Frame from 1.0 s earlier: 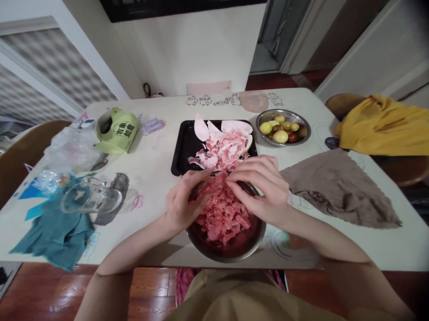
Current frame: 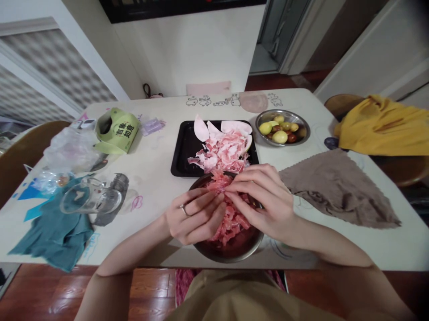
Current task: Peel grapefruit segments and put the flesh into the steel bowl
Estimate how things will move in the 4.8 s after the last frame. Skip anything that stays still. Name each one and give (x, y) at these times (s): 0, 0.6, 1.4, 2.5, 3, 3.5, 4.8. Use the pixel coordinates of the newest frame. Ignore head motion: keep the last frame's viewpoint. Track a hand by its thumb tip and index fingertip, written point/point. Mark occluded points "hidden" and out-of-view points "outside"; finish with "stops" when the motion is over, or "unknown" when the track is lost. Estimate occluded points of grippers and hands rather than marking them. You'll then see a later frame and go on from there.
left hand: (215, 212)/(227, 212) (216, 219)/(225, 223) (224, 222)/(228, 214) (219, 213)/(230, 207) (226, 206)/(230, 200) (222, 204)/(222, 198) (220, 201)/(209, 189)
right hand: (232, 194)/(228, 192) (237, 194)/(228, 193) (234, 192)/(228, 186) (239, 203)/(231, 198) (234, 190)/(231, 194) (243, 185)/(240, 194) (247, 192)/(240, 202)

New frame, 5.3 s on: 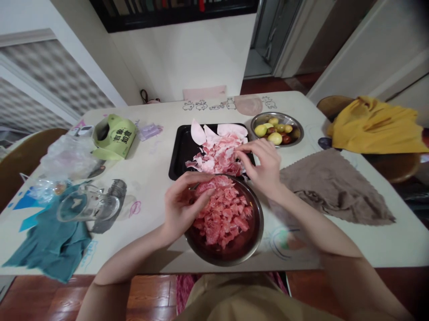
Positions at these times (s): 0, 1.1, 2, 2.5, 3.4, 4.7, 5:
pink grapefruit segment: (209, 186) (212, 194) (210, 186) (209, 187) (210, 188) (212, 195) (216, 194)
left hand: (212, 191)/(211, 182) (217, 198)/(216, 188) (216, 191)/(215, 176) (216, 191)/(217, 179) (217, 196)/(218, 185) (220, 200)/(219, 194) (219, 199)/(217, 193)
right hand: (240, 153)/(237, 154) (225, 185)/(225, 190) (227, 193)/(221, 193) (223, 196)/(220, 193) (225, 185)/(225, 192) (227, 184)/(228, 190) (235, 173)/(234, 175)

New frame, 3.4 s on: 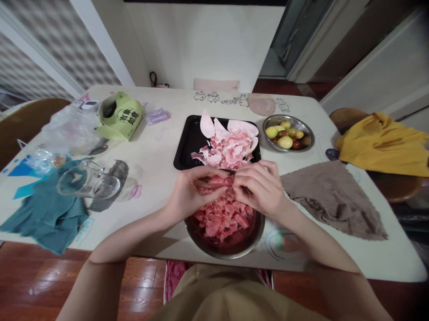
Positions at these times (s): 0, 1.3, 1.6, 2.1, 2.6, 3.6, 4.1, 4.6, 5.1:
pink grapefruit segment: (220, 182) (222, 188) (226, 188) (223, 176) (226, 176) (226, 182) (229, 186) (227, 191) (219, 187)
left hand: (226, 190)/(228, 179) (229, 195)/(229, 189) (228, 194)/(227, 187) (224, 181)/(227, 169) (228, 183)/(228, 172) (220, 185)/(228, 184) (224, 189)/(231, 188) (226, 196)/(228, 192) (225, 191)/(228, 185)
right hand: (236, 181)/(235, 187) (239, 180)/(239, 185) (248, 169)/(248, 172) (249, 153)/(241, 154) (230, 181)/(233, 167) (238, 189)/(228, 177) (240, 190)/(227, 181) (238, 193)/(232, 182) (239, 184)/(236, 171)

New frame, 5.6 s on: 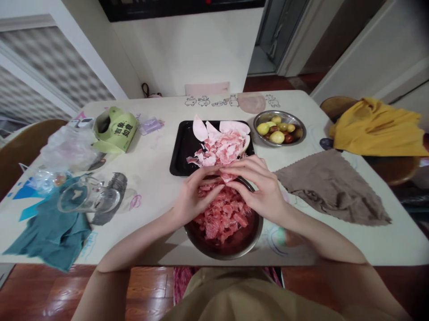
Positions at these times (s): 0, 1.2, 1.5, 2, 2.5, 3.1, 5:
pink grapefruit segment: (217, 182) (223, 182) (224, 184) (226, 186) (228, 188) (215, 179) hidden
left hand: (223, 190)/(222, 171) (219, 195)/(226, 187) (217, 197)/(226, 191) (218, 200)/(224, 194) (220, 204)/(227, 201) (217, 187)/(217, 176) (206, 197)/(216, 196)
right hand: (230, 180)/(222, 172) (227, 193)/(227, 197) (228, 190)/(229, 196) (230, 192)/(229, 195) (235, 190)/(234, 193) (242, 146)/(239, 149) unknown

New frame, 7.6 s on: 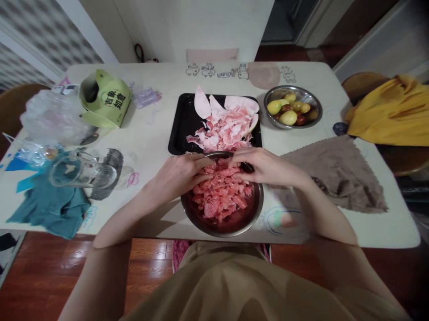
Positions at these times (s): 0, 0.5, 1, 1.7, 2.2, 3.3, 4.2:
brown cloth: (339, 173) (339, 173) (339, 173) (330, 184) (298, 226) (295, 215) (295, 215)
pile of grapefruit membrane scraps: (225, 130) (225, 130) (225, 130) (225, 130) (225, 130) (230, 134) (207, 136)
left hand: (209, 173)/(212, 166) (213, 190)/(214, 189) (218, 194)/(221, 187) (315, 264)/(327, 242) (310, 216)/(310, 218) (228, 137)/(237, 125) (200, 148)/(207, 120)
right hand: (234, 175)/(232, 173) (244, 182)/(240, 179) (265, 194)/(251, 192) (333, 199)/(324, 199) (322, 237)/(310, 218) (264, 144)/(259, 136) (250, 150)/(242, 150)

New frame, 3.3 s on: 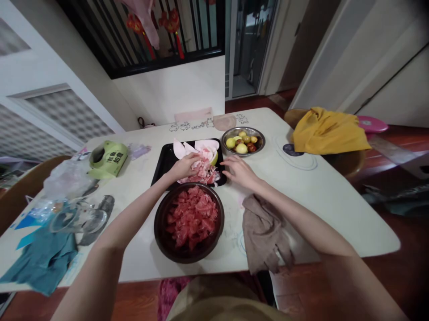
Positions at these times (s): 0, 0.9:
pile of grapefruit membrane scraps: (200, 168) (184, 172)
left hand: (197, 170)/(203, 160) (178, 182)/(182, 160)
right hand: (223, 171)/(219, 166) (212, 177)/(208, 179)

